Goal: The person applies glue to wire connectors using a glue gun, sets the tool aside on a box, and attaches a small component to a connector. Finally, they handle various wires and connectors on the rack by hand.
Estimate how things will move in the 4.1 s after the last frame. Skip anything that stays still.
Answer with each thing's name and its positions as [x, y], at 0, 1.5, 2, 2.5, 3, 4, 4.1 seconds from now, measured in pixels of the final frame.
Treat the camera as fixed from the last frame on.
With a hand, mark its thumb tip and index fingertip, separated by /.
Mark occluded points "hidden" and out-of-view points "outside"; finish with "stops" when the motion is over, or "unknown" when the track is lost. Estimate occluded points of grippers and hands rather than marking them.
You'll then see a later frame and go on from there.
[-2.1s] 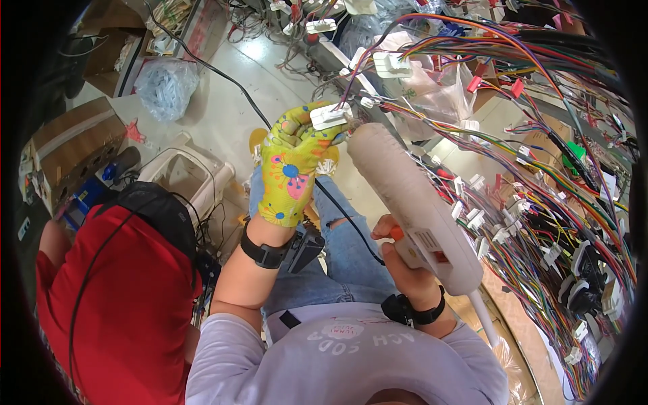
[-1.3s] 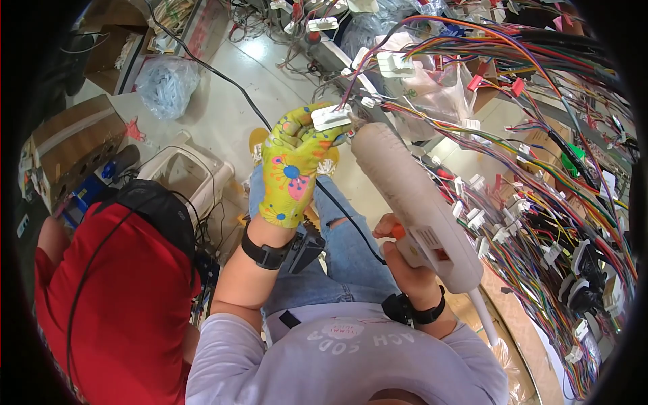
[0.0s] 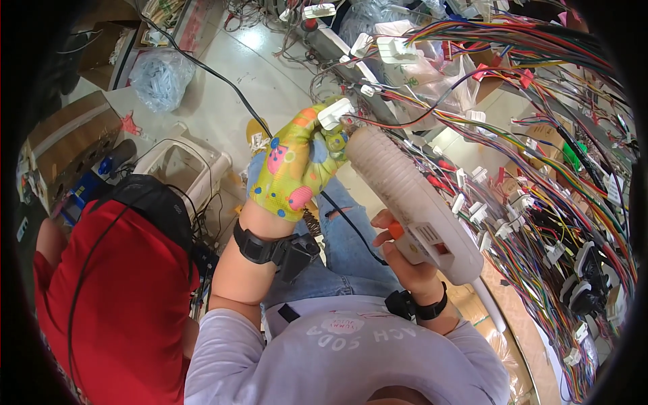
white hot glue gun: [417, 206] [427, 204] [432, 204] [431, 213] stops
wide white wire connector: [335, 113] [338, 116] [339, 111] [346, 119] [348, 120] stops
left hand: [332, 126]/[335, 116] [321, 112]/[336, 120] [336, 130]/[343, 109] [327, 125]/[330, 104] [332, 130]/[334, 107] stops
right hand: [387, 249]/[389, 213] [393, 244]/[400, 212] [397, 245]/[406, 212] stops

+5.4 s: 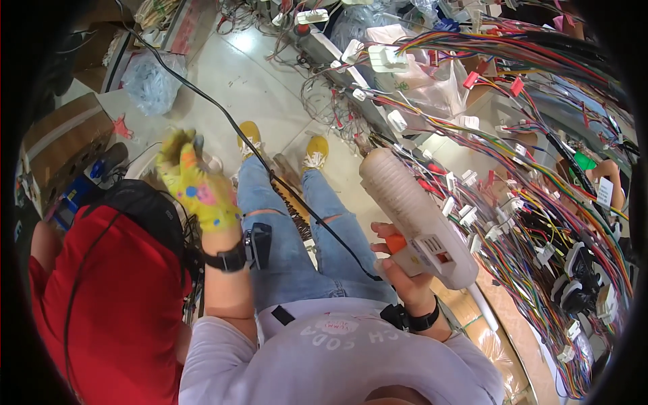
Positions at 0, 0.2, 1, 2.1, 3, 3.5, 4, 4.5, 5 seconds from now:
white hot glue gun: [419, 221] [409, 212] [401, 198] hidden [596, 234] [602, 304] [597, 288] [581, 301] [567, 297]
left hand: [199, 146]/[188, 135] [281, 132]/[278, 119] [326, 139]/[333, 130] [356, 152]/[347, 138] [354, 158]/[347, 151] [339, 168]/[339, 158] [331, 168]/[333, 155] [343, 166]/[341, 156] [338, 156]/[340, 145]
right hand: [386, 262]/[396, 220] [379, 253]/[391, 210] [375, 246]/[379, 207] [484, 311]/[525, 216] [475, 312]/[515, 250] [472, 382]/[554, 322] [468, 372]/[533, 320] [458, 373]/[520, 331] [448, 369]/[506, 323]

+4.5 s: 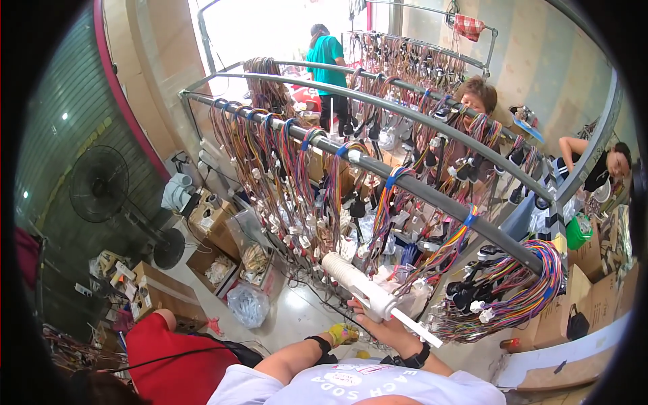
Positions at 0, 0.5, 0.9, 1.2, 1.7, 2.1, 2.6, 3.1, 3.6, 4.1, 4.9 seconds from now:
white hot glue gun: [361, 288] [363, 290] [363, 293] [364, 294] [365, 295] [366, 295] [374, 291] [367, 255] [359, 265] [332, 293] [344, 297]
left hand: [360, 335]/[359, 332] [359, 334]/[360, 331] [356, 329]/[361, 324] [357, 332]/[361, 328] [359, 334]/[361, 331] [359, 335]/[361, 332] [363, 334]/[365, 333] [369, 324]/[364, 325] [365, 331]/[360, 329] [361, 334]/[363, 329] [357, 336]/[359, 332]

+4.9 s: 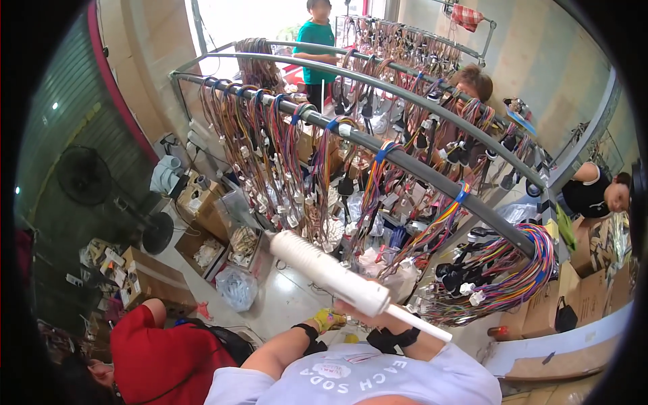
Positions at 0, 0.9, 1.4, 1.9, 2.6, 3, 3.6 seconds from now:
white hot glue gun: [332, 275] [368, 305] [387, 320] [375, 313] stops
left hand: [346, 318]/[347, 315] [345, 309]/[347, 300] [346, 299]/[345, 292] [342, 296]/[340, 288] stops
right hand: [338, 307]/[332, 278] [359, 332]/[358, 311] [370, 344]/[378, 327] [364, 333]/[368, 318] stops

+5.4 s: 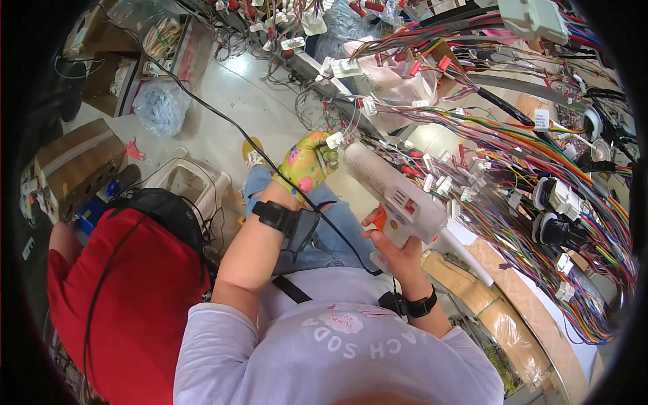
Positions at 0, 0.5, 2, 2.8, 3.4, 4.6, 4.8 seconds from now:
white hot glue gun: [396, 196] [394, 197] [392, 200] [377, 187] [249, 157] hidden hidden
small white wire connector: [335, 140] [334, 140] [331, 141] [324, 118] hidden hidden hidden
left hand: [319, 135]/[327, 136] [320, 135]/[334, 134] [320, 133]/[335, 133] [318, 119]/[323, 114] [221, 168]/[229, 165] [151, 148]/[156, 146] [147, 142]/[152, 139]
right hand: [375, 235]/[383, 206] [374, 235]/[382, 206] [372, 238]/[380, 210] [366, 237]/[371, 198] [283, 222]/[259, 177] [97, 20]/[102, 11] unknown

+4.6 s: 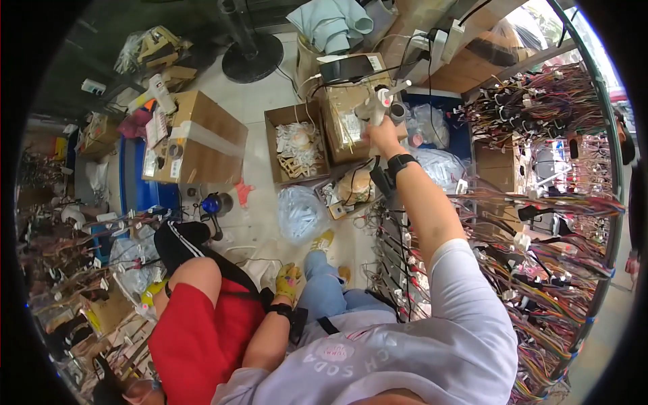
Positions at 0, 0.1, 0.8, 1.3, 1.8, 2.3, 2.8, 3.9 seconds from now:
taped cardboard box with label: [354, 119] [354, 119] [354, 119] [354, 119] [358, 113] [358, 117] [380, 119] [383, 128]
left hand: [293, 268]/[292, 264] [295, 263]/[295, 259] [302, 250]/[303, 247] [327, 221]/[328, 217] [326, 157]/[325, 140] [335, 158]/[328, 143] [355, 145]/[346, 137] [305, 236]/[302, 233]
right hand: [366, 129]/[373, 120] [372, 125]/[377, 117] [365, 174]/[372, 155] [379, 265]/[387, 252] [403, 150]/[411, 142] [401, 140]/[404, 137] [418, 150]/[417, 149] [367, 234]/[367, 232]

